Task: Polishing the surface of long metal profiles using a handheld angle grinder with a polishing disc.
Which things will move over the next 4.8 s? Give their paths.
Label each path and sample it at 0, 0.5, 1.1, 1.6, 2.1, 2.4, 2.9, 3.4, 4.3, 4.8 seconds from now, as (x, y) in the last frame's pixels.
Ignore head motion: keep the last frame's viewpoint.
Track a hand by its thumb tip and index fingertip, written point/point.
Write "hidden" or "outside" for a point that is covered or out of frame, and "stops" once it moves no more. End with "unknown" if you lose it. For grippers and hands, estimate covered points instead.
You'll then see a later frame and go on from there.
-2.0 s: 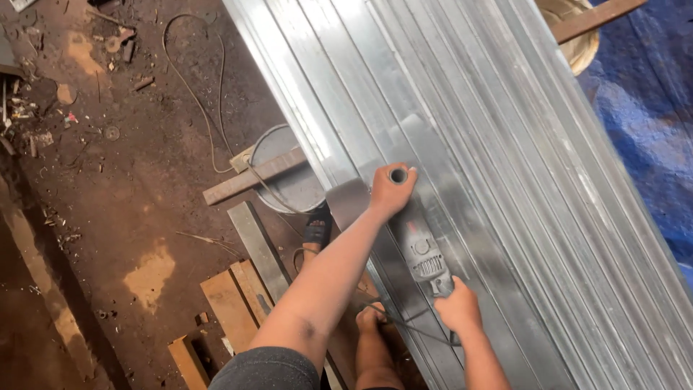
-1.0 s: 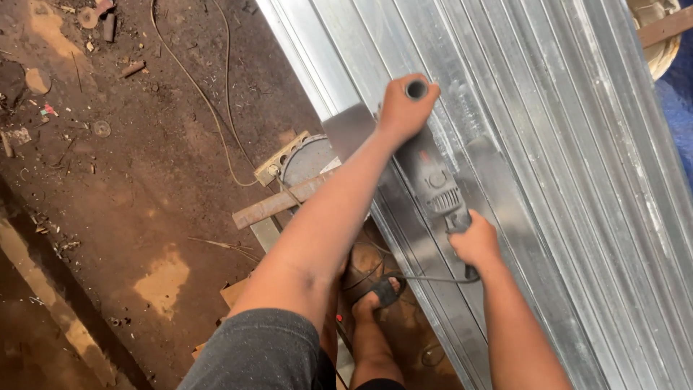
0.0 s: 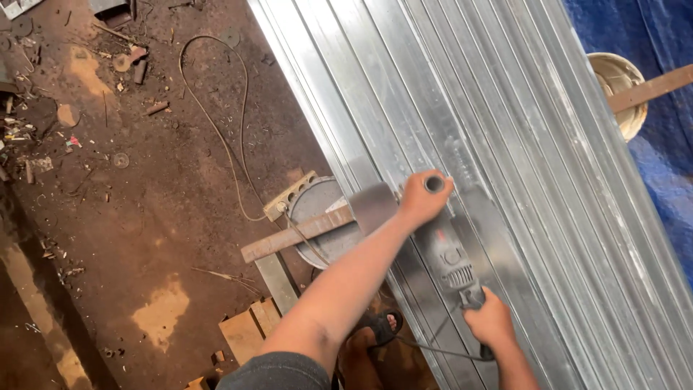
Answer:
grey corded angle grinder: (444, 243) (379, 131) (413, 174) (446, 248) (419, 180) (436, 213) (492, 319) (534, 321) (460, 182) (504, 273)
left hand: (452, 178)/(444, 192) (377, 52)/(366, 65) (425, 100)/(420, 111) (460, 185)/(446, 200) (429, 109)/(421, 121) (452, 150)/(443, 159) (515, 266)/(498, 281) (565, 270)/(546, 285) (471, 110)/(467, 123) (533, 215)/(517, 229)
right hand: (468, 310)/(468, 303) (412, 199)/(409, 197) (434, 245)/(436, 237) (466, 318)/(466, 311) (440, 253)/(444, 236) (451, 284)/(456, 270) (507, 382)/(504, 376) (546, 388)/(545, 383) (481, 254)/(483, 235) (521, 338)/(521, 333)

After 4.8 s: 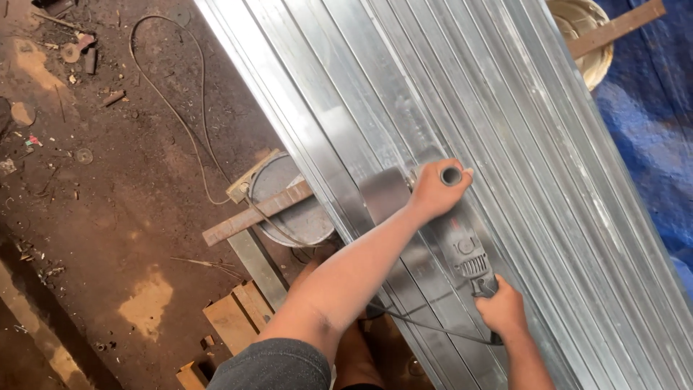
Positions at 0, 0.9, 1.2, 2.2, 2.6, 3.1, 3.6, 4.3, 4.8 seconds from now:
grey corded angle grinder: (456, 233) (402, 134) (366, 75) (453, 231) (490, 280) (505, 229) (434, 100) (438, 105) (499, 229)
left hand: (472, 169)/(457, 185) (399, 60)/(395, 71) outside (467, 175)/(455, 183) (506, 227)/(487, 242) (529, 164)/(515, 178) (440, 13)/(432, 26) (447, 19)/(437, 34) (521, 165)/(508, 180)
right hand: (481, 297)/(482, 293) (433, 207)/(436, 188) (409, 149)/(407, 144) (475, 295)/(479, 280) (514, 344)/(513, 339) (525, 297)/(527, 295) (464, 172)/(465, 168) (469, 179)/(469, 171) (521, 295)/(522, 283)

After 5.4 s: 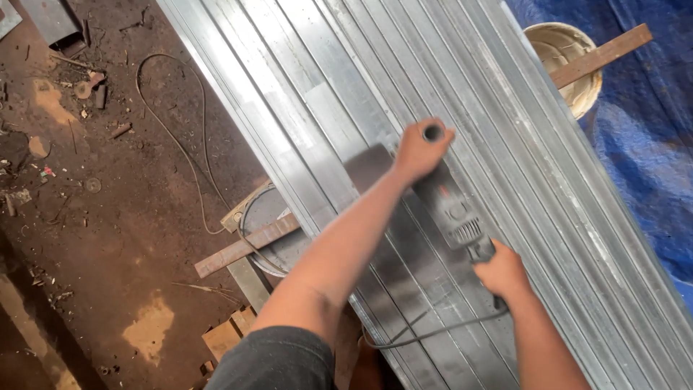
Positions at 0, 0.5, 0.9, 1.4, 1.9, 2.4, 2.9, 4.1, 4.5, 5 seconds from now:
grey corded angle grinder: (448, 198) (390, 114) (427, 176) (507, 303) (535, 253) (440, 125) (431, 111) (480, 184) (404, 142) (382, 231)
left hand: (453, 130)/(444, 142) (380, 31)/(367, 47) (425, 102)/(421, 113) (523, 251)/(508, 266) (565, 190)/(551, 205) (442, 42)/(430, 60) (431, 27)/(417, 43) (491, 113)/(489, 123) (393, 65)/(388, 79) (362, 165)/(350, 184)
right hand: (478, 265)/(477, 261) (434, 187)/(433, 182) (463, 247)/(465, 229) (534, 370)/(530, 359) (557, 327)/(552, 315) (478, 198)/(475, 194) (472, 183)/(469, 181) (503, 260)/(507, 242) (446, 215)/(448, 199) (423, 292)/(427, 281)

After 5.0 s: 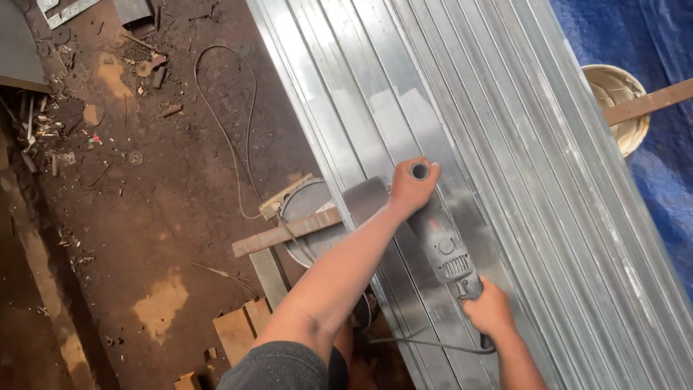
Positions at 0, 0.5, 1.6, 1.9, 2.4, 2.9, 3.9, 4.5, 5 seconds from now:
grey corded angle grinder: (436, 233) (411, 274) (136, 156) (174, 142) (284, 110) (346, 108) (344, 82) (317, 46) (359, 130)
left hand: (435, 165)/(422, 181) (420, 208)/(405, 227) (125, 71)/(113, 89) (164, 59)/(149, 74) (269, 15)/(253, 28) (336, 14)/(315, 24) (341, 5)/(335, 17) outside (359, 55)/(345, 64)
right hand: (465, 300)/(468, 291) (433, 344)/(435, 340) (160, 245)/(169, 240) (191, 237)/(214, 223) (313, 208)/(327, 201) (370, 204)/(385, 200) (366, 154)/(373, 154) (342, 115)/(357, 107) (379, 210)/(390, 205)

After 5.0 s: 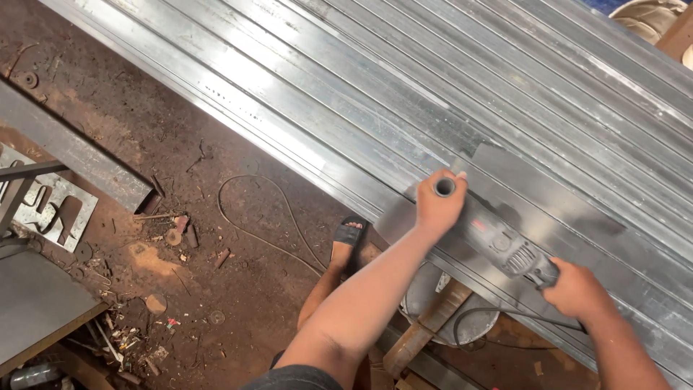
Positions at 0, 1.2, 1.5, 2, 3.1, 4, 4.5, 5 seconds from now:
grey corded angle grinder: (485, 231) (320, 121) (333, 122) (427, 189) (296, 110) (372, 166) (422, 192) (301, 104)
left hand: (462, 175)/(456, 193) (280, 57)/(280, 71) (299, 60)/(298, 72) (399, 126)/(395, 144) (248, 36)/(241, 58) (332, 103)/(327, 120) (397, 126)/(388, 146) (258, 40)/(261, 52)
right hand: (548, 290)/(543, 272) (376, 178)/(384, 154) (392, 177)/(394, 161) (482, 248)/(486, 238) (363, 164)/(362, 160) (437, 215)/(438, 196) (480, 251)/(477, 244) (361, 153)/(365, 134)

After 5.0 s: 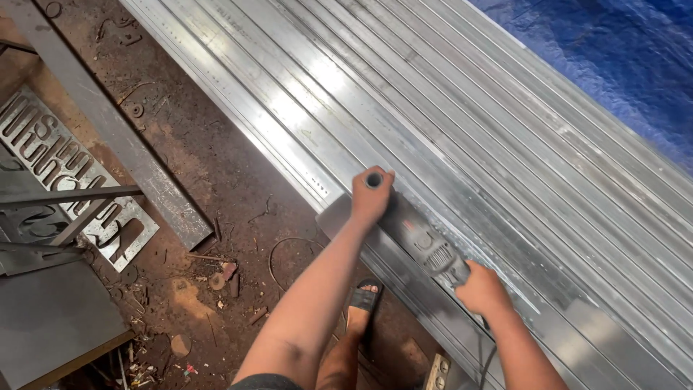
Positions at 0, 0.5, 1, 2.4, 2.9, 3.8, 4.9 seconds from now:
grey corded angle grinder: (413, 232) (401, 180) (477, 247) (591, 336) (592, 338) (536, 285) (474, 230)
left hand: (391, 173)/(390, 183) (384, 120)/(382, 133) (459, 189)/(456, 199) (594, 278)/(574, 292) (589, 282)/(577, 301) (520, 224)/(510, 239) (455, 174)/(451, 185)
right hand: (463, 293)/(463, 267) (450, 242)/(455, 218) (533, 316)/(532, 286) outside outside (596, 361)/(590, 336) (526, 295)/(527, 268)

